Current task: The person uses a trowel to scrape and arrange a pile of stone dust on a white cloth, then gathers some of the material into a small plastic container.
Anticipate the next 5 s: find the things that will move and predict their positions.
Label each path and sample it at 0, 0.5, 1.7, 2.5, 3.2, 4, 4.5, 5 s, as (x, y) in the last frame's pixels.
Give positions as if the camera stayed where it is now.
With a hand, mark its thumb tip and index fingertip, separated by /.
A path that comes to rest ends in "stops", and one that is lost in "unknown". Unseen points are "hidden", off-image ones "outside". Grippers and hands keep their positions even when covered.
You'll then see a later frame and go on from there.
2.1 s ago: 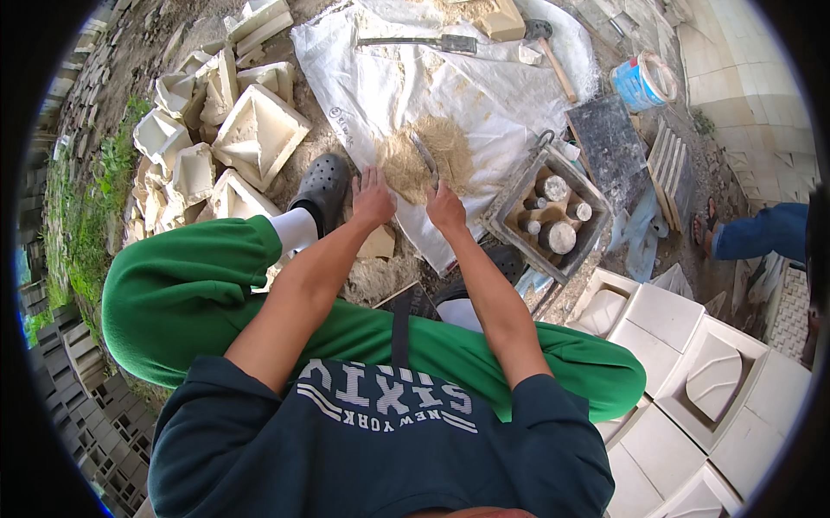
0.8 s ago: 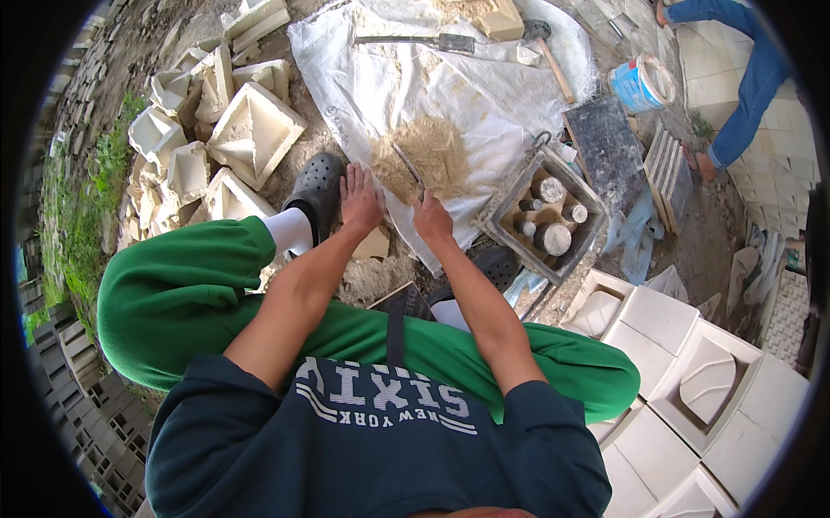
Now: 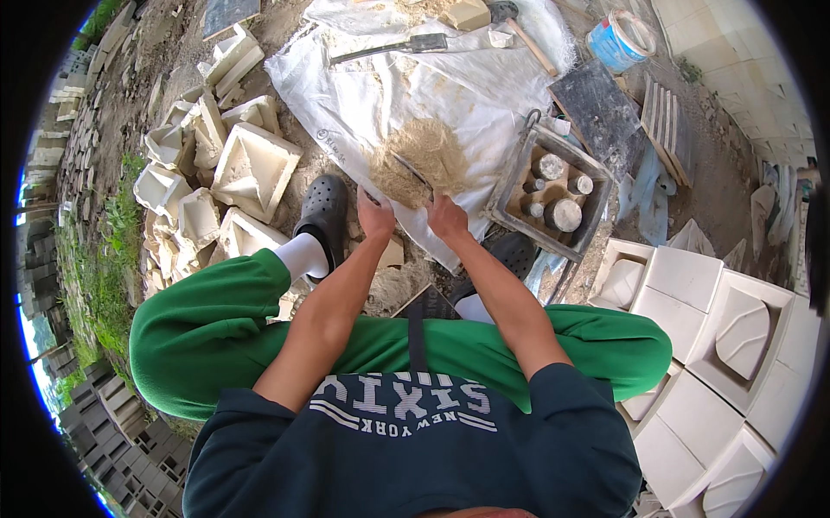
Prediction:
flat metal trowel: (415, 172) (431, 163) (448, 163) (433, 162) (427, 162) (414, 192) (424, 169) (447, 146)
left hand: (383, 196)/(361, 183) (384, 200)/(362, 186) (380, 203)/(359, 187) (387, 207)/(367, 193) (395, 209)/(375, 196) (395, 207)/(378, 196) (394, 205)/(380, 199) (397, 187)/(396, 187)
right hand: (425, 201)/(438, 195) (435, 190)/(446, 185) (442, 172)/(453, 168) (436, 195)/(448, 187) (428, 196)/(440, 192) (420, 213)/(431, 202) (428, 196)/(439, 190) (444, 175)/(456, 175)

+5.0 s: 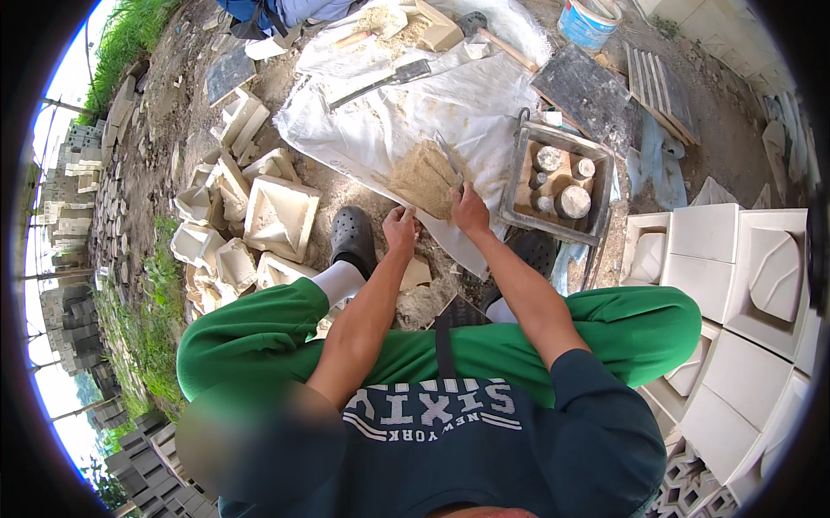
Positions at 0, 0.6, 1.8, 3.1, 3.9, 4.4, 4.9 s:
left hand: (412, 210)/(412, 210) (414, 192)/(415, 190) (411, 229)/(406, 238) (411, 228)/(409, 239) (409, 229)/(405, 237) stops

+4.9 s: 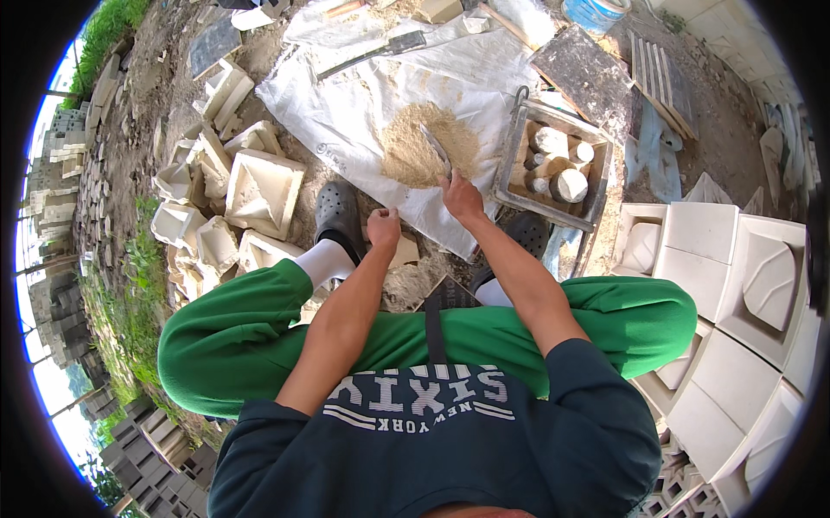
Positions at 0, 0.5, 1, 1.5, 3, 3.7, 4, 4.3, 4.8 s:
flat metal trowel: (437, 152) (422, 158) (420, 155) (422, 138) (435, 153) (413, 174) (415, 155) (408, 148) (457, 148)
right hand: (441, 180)/(455, 174) (433, 184)/(445, 180) (432, 178)/(444, 172) (429, 163)/(443, 158) (440, 181)/(454, 182) (430, 197)/(443, 190) (423, 180)/(434, 169) (423, 171)/(436, 165) (450, 172)/(463, 168)

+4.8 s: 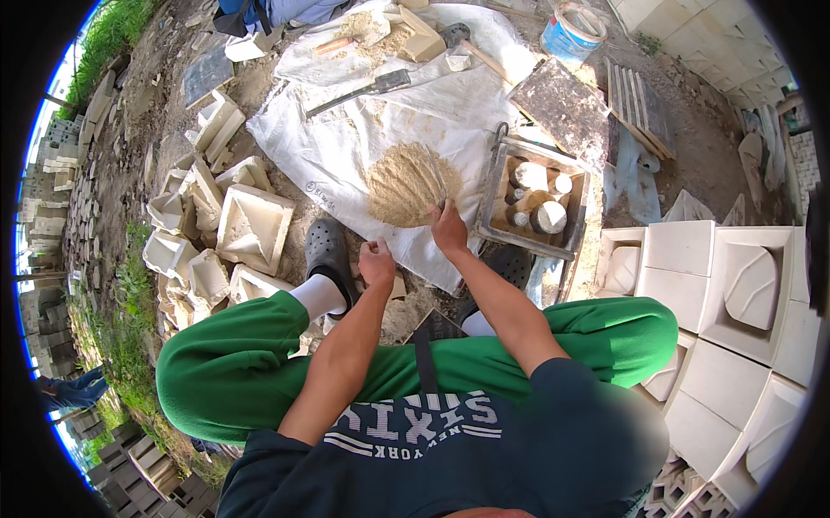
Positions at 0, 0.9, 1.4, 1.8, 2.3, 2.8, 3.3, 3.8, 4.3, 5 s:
flat metal trowel: (438, 183) (448, 184) (456, 173) (454, 176) (456, 181) (452, 232) (450, 269) stops
left hand: (382, 238)/(379, 246) (464, 154)/(455, 143) (463, 167)/(454, 144) (454, 160)/(442, 149) (456, 192)/(448, 191) (447, 243)/(440, 244) (447, 281)/(437, 280) (444, 280)/(434, 276) (448, 284)/(430, 277) (453, 290)/(430, 281)
right hand: (432, 207)/(445, 203) (534, 80)/(544, 85) (585, 25)/(592, 24) (576, 21)/(587, 21) (580, 27)/(591, 25) (576, 25)/(584, 21) (592, 23)/(595, 14) (594, 34)/(592, 25) (582, 23)/(581, 22) (578, 28)/(576, 26)

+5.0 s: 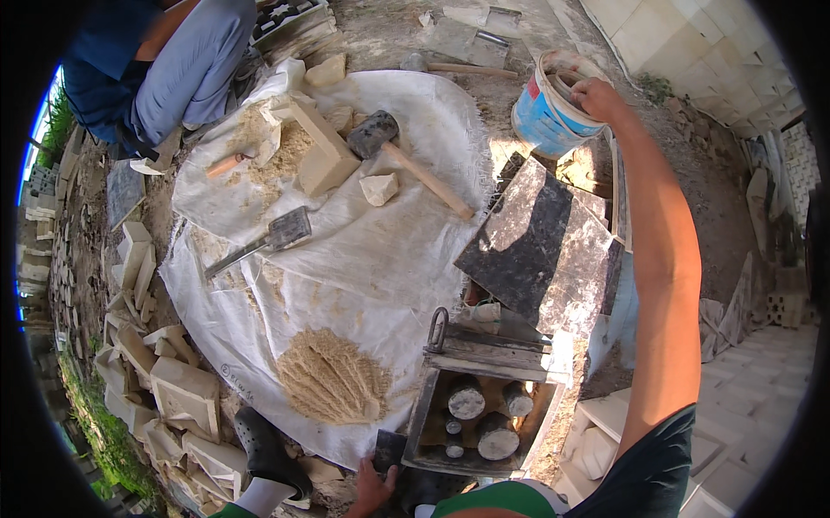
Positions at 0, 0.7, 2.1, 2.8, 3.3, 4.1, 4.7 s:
translucent plastic jar: (568, 83) (567, 87) (598, 75) (603, 76) (465, 214) (235, 428) (241, 463)
left hand: (397, 469)/(373, 456) (395, 464)/(376, 452) (397, 464)/(375, 448) (397, 463)/(378, 449) (345, 426)/(341, 426) (305, 421)/(292, 405) (305, 414)/(281, 398)
right hand: (574, 96)/(572, 92) (587, 109)/(580, 107) (615, 93)/(616, 86) (616, 89)/(621, 84) (545, 267)/(551, 230) (271, 454)/(267, 439) (277, 490)/(275, 476)

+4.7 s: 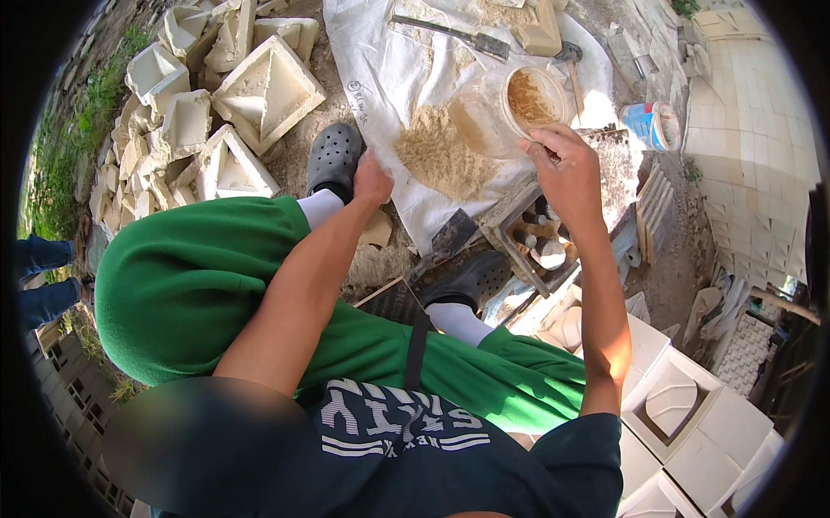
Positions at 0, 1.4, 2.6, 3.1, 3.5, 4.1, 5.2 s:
translucent plastic jar: (510, 111) (528, 81) (530, 99) (508, 89) (533, 142) (598, 137) (668, 117)
left hand: (386, 168)/(371, 144) (384, 169)/(374, 144) (385, 171)/(375, 146) (385, 173)/(374, 150) (384, 174)/(371, 152) (390, 185)/(368, 157) (386, 186)/(372, 160)
right hand: (533, 145)/(536, 136) (537, 114)/(536, 105) (540, 137)/(541, 127) (514, 115)/(514, 111) (533, 174)/(531, 168) (598, 170)/(597, 163) (655, 111)/(654, 107)

